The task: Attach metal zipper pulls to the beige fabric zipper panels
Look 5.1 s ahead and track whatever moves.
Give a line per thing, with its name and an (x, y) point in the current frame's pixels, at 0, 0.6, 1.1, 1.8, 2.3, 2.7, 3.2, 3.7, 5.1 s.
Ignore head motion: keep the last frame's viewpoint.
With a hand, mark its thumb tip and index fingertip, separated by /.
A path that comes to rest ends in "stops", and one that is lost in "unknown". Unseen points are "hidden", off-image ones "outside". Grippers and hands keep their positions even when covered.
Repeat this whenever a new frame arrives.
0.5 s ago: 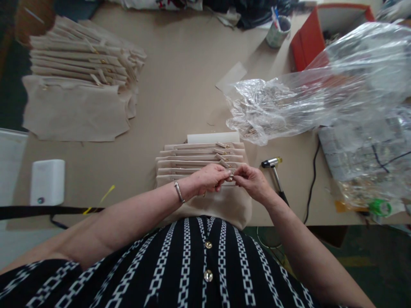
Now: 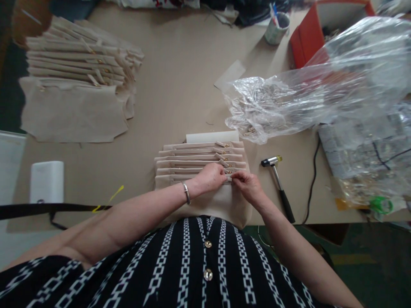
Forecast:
black-handled mallet: (278, 183) (278, 183) (278, 183) (277, 180) (261, 174) (245, 168) (248, 165) (237, 176) (250, 192)
left hand: (224, 178)/(223, 183) (220, 169)/(217, 172) unknown
right hand: (236, 179)/(231, 179) (234, 179)/(230, 180) (233, 179)/(229, 181) (271, 183)/(271, 178) unknown

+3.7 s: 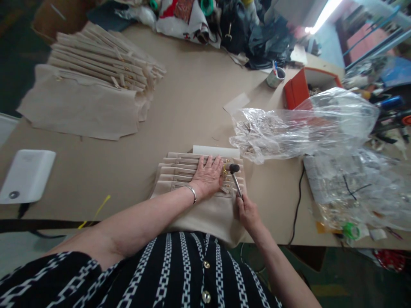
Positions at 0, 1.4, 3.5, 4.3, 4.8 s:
stack of beige zipper panels: (199, 193) (199, 193) (147, 166) (1, 35) (33, 38)
black-handled mallet: (239, 190) (249, 202) (260, 200) stops
left hand: (223, 177)/(223, 162) (223, 203)/(225, 181) (117, 164)/(128, 164) (68, 64)/(56, 32) unknown
right hand: (242, 200)/(238, 197) (250, 216)/(246, 216) (192, 182)/(197, 177) (111, 79)/(121, 77) (148, 196)/(140, 182)

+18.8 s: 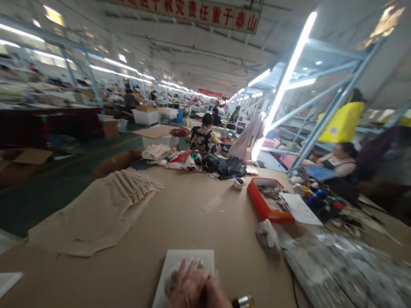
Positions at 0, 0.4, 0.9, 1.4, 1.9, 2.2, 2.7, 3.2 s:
large clear plastic bag of zipper pulls: (186, 275) (210, 275) (232, 270) (236, 261) (232, 261) (228, 261) (228, 258) (265, 232)
left hand: (202, 290)/(209, 275) (203, 279)/(211, 276) (204, 277)/(199, 245) (228, 278)/(224, 246) (227, 293)/(220, 259) (221, 292)/(219, 261) (202, 265)/(195, 250) (190, 272)/(185, 255)
right hand: (189, 290)/(187, 281) (207, 300)/(201, 299) (254, 275)/(256, 272) (249, 258)/(242, 255) (236, 261)/(229, 253) (231, 263)/(225, 253) (243, 258)/(243, 254) (272, 220)/(274, 222)

